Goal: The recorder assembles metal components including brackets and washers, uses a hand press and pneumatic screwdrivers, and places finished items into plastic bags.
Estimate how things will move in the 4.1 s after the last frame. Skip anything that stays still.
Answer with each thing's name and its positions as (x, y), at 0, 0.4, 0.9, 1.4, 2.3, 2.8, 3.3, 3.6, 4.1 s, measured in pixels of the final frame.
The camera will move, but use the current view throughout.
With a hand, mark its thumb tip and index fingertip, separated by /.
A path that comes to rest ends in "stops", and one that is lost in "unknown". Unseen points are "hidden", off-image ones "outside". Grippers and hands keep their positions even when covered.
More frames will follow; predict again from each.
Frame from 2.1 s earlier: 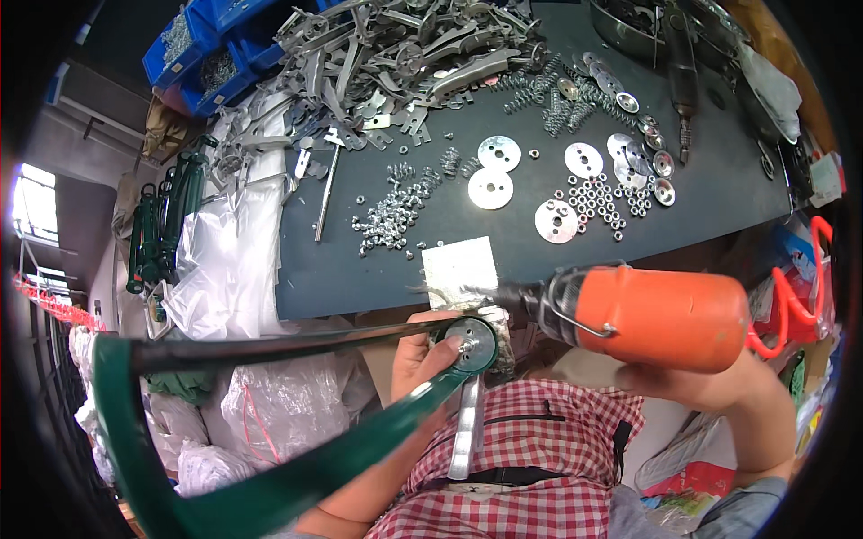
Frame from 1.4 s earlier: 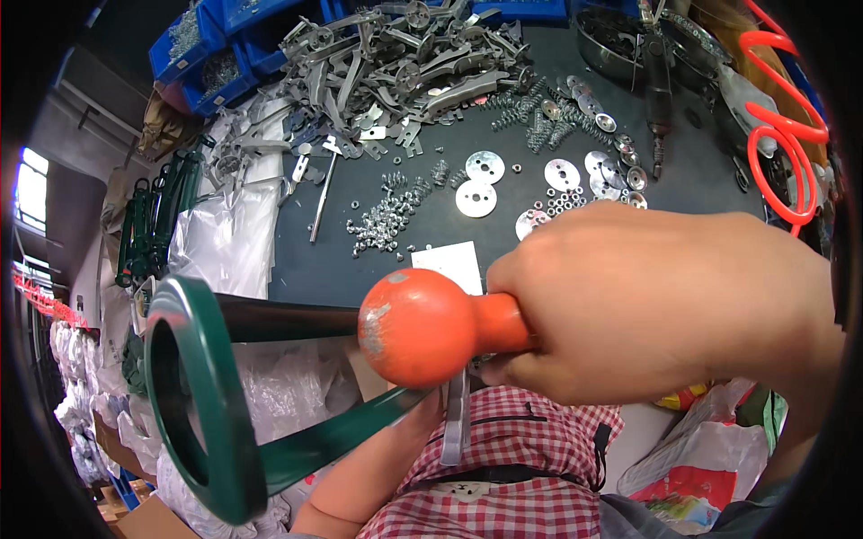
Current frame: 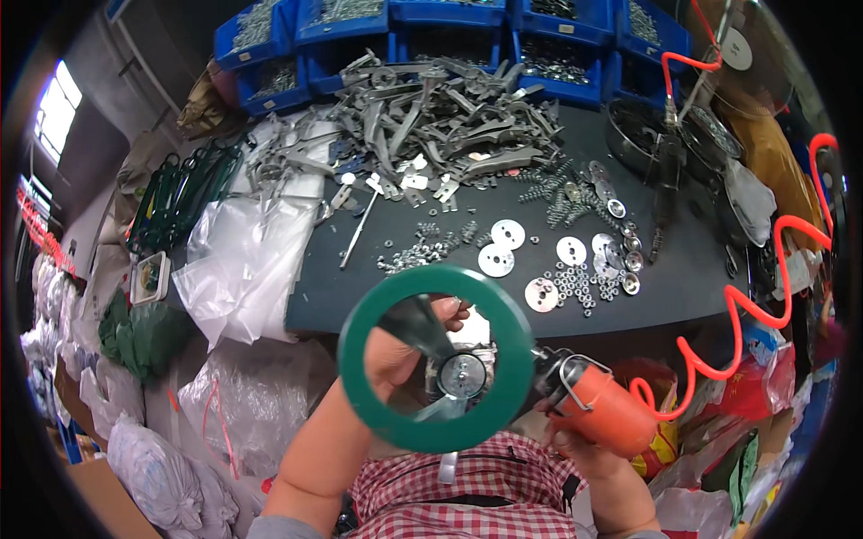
green caulking gun with silver handle: (425, 337) (437, 394) (436, 405) (346, 441) (335, 442) (327, 451) (333, 453) (338, 452) (337, 428)
orange pneumatic screwdriver: (600, 404) (581, 417) (608, 432) (516, 392) (544, 373) (576, 436) (552, 405) (551, 389) (568, 409)
left hand: (443, 304)/(444, 293) (455, 307)/(456, 298) (416, 325)/(462, 300) (471, 390)/(451, 336) (475, 398)/(459, 341) (474, 400)/(461, 342) (466, 400)/(460, 340) stops
right hand: (543, 440)/(550, 403) (528, 446)/(533, 413) (561, 466)/(566, 423) (558, 429)/(547, 396) (556, 430)/(552, 398) (561, 466)/(558, 426) (569, 428)/(553, 395) (563, 424)/(545, 391) (575, 444)/(559, 406)

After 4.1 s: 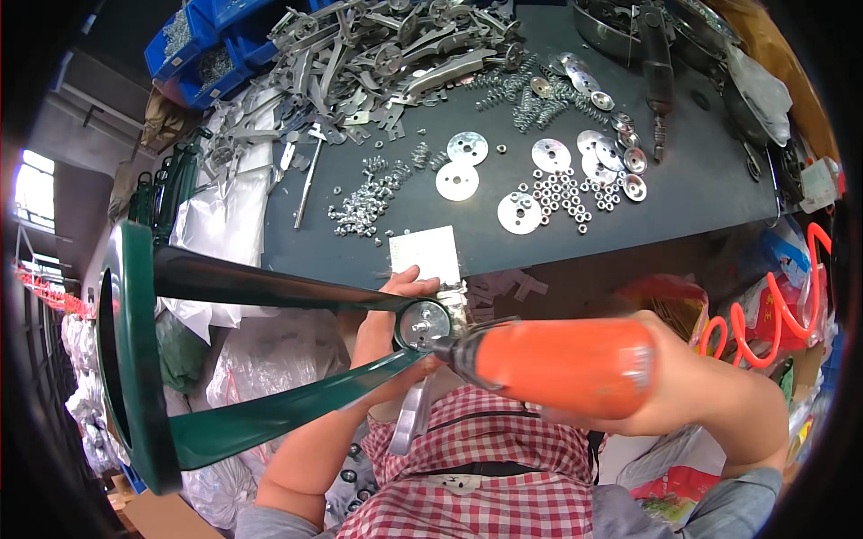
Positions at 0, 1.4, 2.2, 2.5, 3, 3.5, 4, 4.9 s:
green caulking gun with silver handle: (310, 402) (366, 381) (382, 390) (423, 394) (491, 399) (521, 399) (538, 310) (564, 329)
orange pneumatic screwdriver: (553, 364) (634, 404) (637, 437) (607, 430) (627, 449) (698, 416) (658, 368) (674, 374)
left hand: (449, 353)/(424, 287) (400, 407)/(396, 371) (416, 424)/(404, 394) (421, 422)/(409, 394) (401, 413)/(396, 404) (431, 429)/(425, 389) (476, 346)/(423, 291) (480, 356)/(437, 293)
right hand: (566, 411)/(541, 361) (593, 468)/(581, 421) (597, 452)/(597, 426) (592, 456)/(594, 417) (594, 434)/(592, 393) (580, 471)/(576, 446) (600, 468)/(589, 409) (750, 351)/(730, 295)

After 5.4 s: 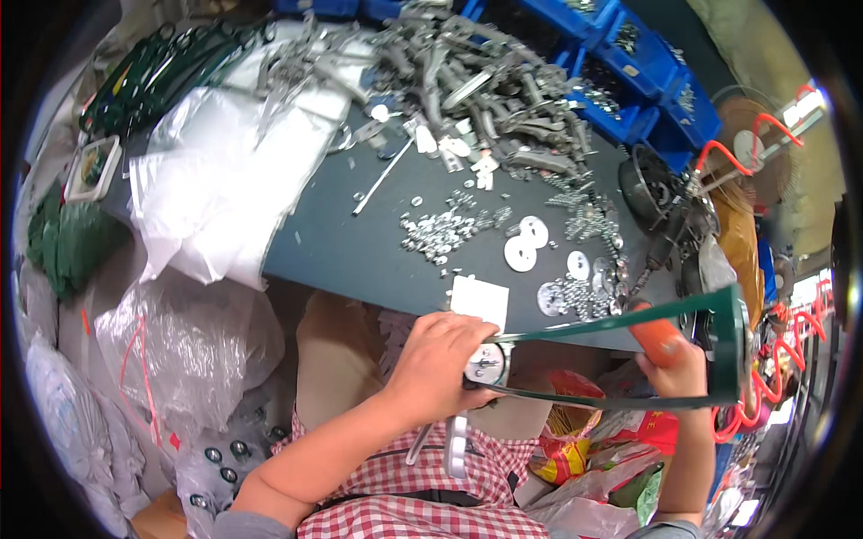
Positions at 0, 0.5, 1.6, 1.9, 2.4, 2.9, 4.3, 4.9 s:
green caulking gun with silver handle: (580, 364) (446, 327) (413, 310) (432, 321) (563, 353) outside (496, 327) (522, 318)
orange pneumatic screwdriver: (654, 331) (635, 315) (647, 326) stops
black pneumatic screwdriver: (670, 232) (670, 232) (670, 232) (670, 232) (670, 232) (670, 232) (775, 252) hidden
shiny dished metal washer: hidden hidden (542, 354) (475, 365) (576, 395) outside (502, 262) (557, 258)
left hand: (493, 390)/(496, 330) (480, 386)/(459, 329) (451, 382)/(457, 319) (464, 389)/(464, 322) (578, 443)/(538, 263) unknown
right hand: (645, 357)/(653, 329) (631, 338)/(651, 317) (554, 352)/(556, 351) (484, 359)/(490, 359) (491, 388)/(483, 381) (516, 457)/(504, 427) (786, 224)/(773, 202) unknown

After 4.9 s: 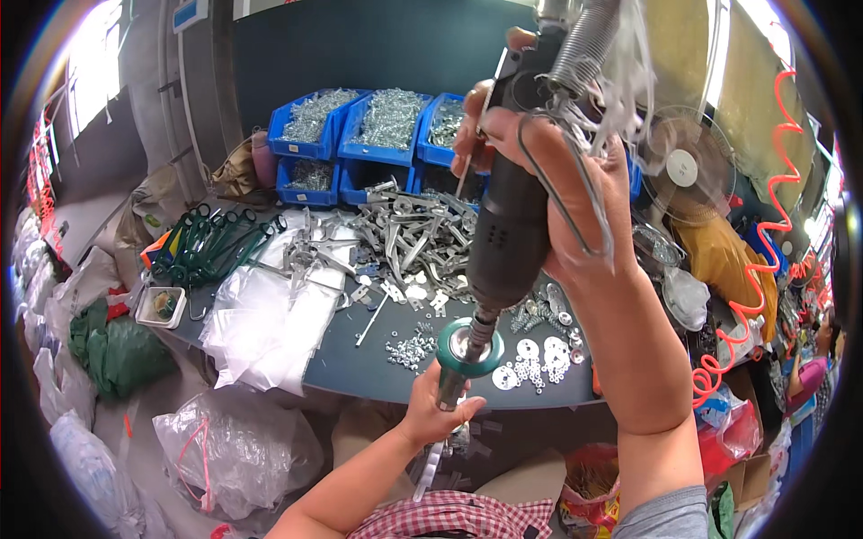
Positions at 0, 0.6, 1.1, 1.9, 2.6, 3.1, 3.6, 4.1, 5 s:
green caulking gun with silver handle: (454, 384) (444, 380) (435, 377) (437, 377) (420, 443) (420, 417) (426, 411) (446, 420) (425, 438)
black pneumatic screwdriver: (516, 195) (522, 201) (616, 221) (591, 343) (556, 287) stops
shiny dished metal washer: (468, 344) (454, 333) (421, 330) (387, 336) (373, 449) hidden hidden hidden hidden
clear plastic bag: hidden hidden hidden hidden hidden hidden (250, 332) (258, 334) (336, 390)
left hand: (482, 403)/(466, 371) (478, 397)/(464, 370) (466, 395)/(448, 359) (466, 401)/(444, 361) (460, 452)/(444, 412) (454, 455)/(422, 396) (241, 362)/(232, 355) (265, 355)/(259, 367) (310, 373)/(317, 383)
right hand: (513, 118)/(503, 42) (478, 118)/(499, 50) (607, 160)/(608, 146) (558, 349)/(594, 315) (546, 303)/(567, 287) (486, 379)/(432, 365) (441, 419)/(417, 402) (464, 462)/(434, 436) (434, 481)/(418, 443)

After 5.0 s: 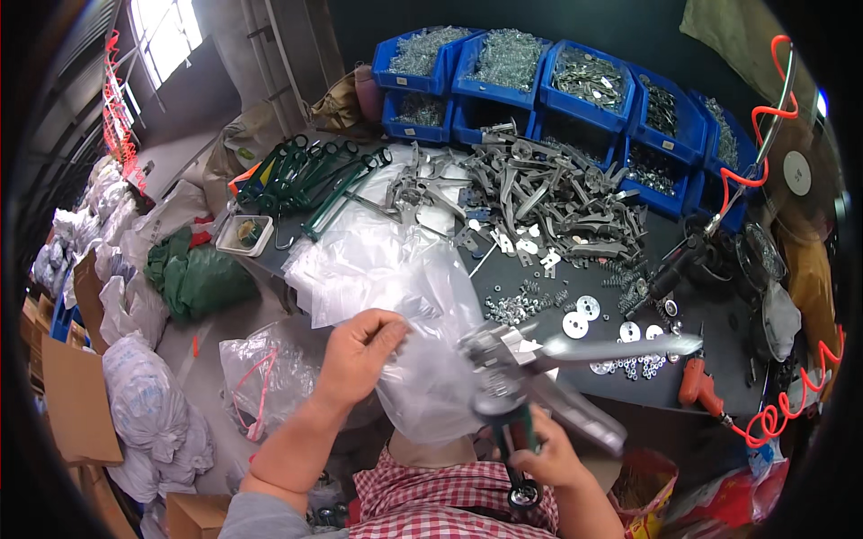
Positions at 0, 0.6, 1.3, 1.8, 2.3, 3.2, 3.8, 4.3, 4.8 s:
green caulking gun with silver handle: (506, 411) (478, 421) (499, 423) (526, 346) (466, 299) hidden hidden hidden hidden
clear plastic bag: (425, 344) (425, 319) (496, 336) (519, 346) (468, 286) hidden hidden hidden hidden
stack of clear plastic bags: (364, 263) (364, 263) (364, 263) (364, 263) (364, 263) (345, 315) (358, 267) (371, 266) (380, 268)
bent metal rod: hidden hidden hidden hidden hidden hidden hidden (422, 229) (426, 201)
left hand: (399, 320)/(405, 332) (416, 291)/(419, 305) (456, 399)/(467, 363) (460, 491)/(463, 478) (455, 432)/(436, 367) (246, 417)/(238, 415) (298, 279)/(293, 268) (383, 223)/(379, 210) (400, 241)/(396, 223)
right hand: (501, 461)/(496, 414) (455, 435)/(478, 396) (523, 385)/(481, 373) (548, 336)/(506, 342) (452, 406)/(445, 376) (444, 331)/(439, 314) (440, 269)/(438, 262) (440, 243)/(442, 235) (438, 216)/(438, 212)

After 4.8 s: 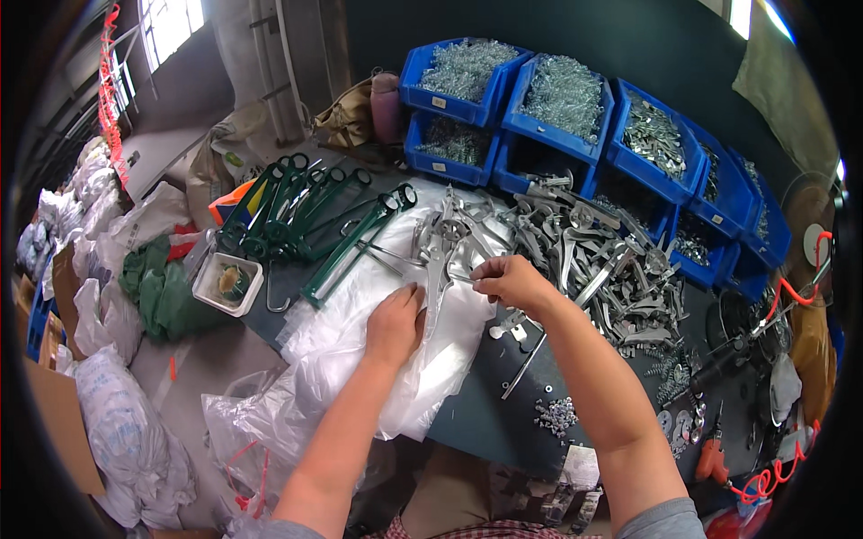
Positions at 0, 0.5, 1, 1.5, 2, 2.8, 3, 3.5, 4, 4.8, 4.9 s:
stack of clear plastic bags: (391, 337) (383, 336) (375, 330) stops
silver trigger handle assembly: (456, 236) (456, 236) (456, 241) (579, 342) (518, 525) (474, 518) (475, 520) (475, 519) (578, 479) (498, 503) (487, 509)
bent metal rod: (465, 276) (453, 305) (466, 313) stops
small coil spring: hidden hidden hidden hidden (626, 401) (618, 397) (605, 398) (629, 401) hidden hidden hidden
left hand: (422, 315)/(419, 292) (404, 315)/(407, 296) (436, 370)/(412, 337) (448, 412)/(432, 379) outside/(501, 528) (460, 517)/(467, 501) (461, 512)/(470, 507) (465, 515)/(471, 506) (573, 506)/(581, 491) (483, 525)/(489, 512) (472, 529)/(479, 515)
right hand: (475, 291)/(473, 284) (472, 324)/(466, 312) (458, 255)/(458, 244) (616, 351)/(605, 336) (586, 515)/(577, 510) (611, 406)/(607, 399) (591, 402)/(593, 391) (616, 403)/(622, 390) (565, 515)/(578, 499) (538, 362)/(542, 348) (512, 347)/(523, 336)

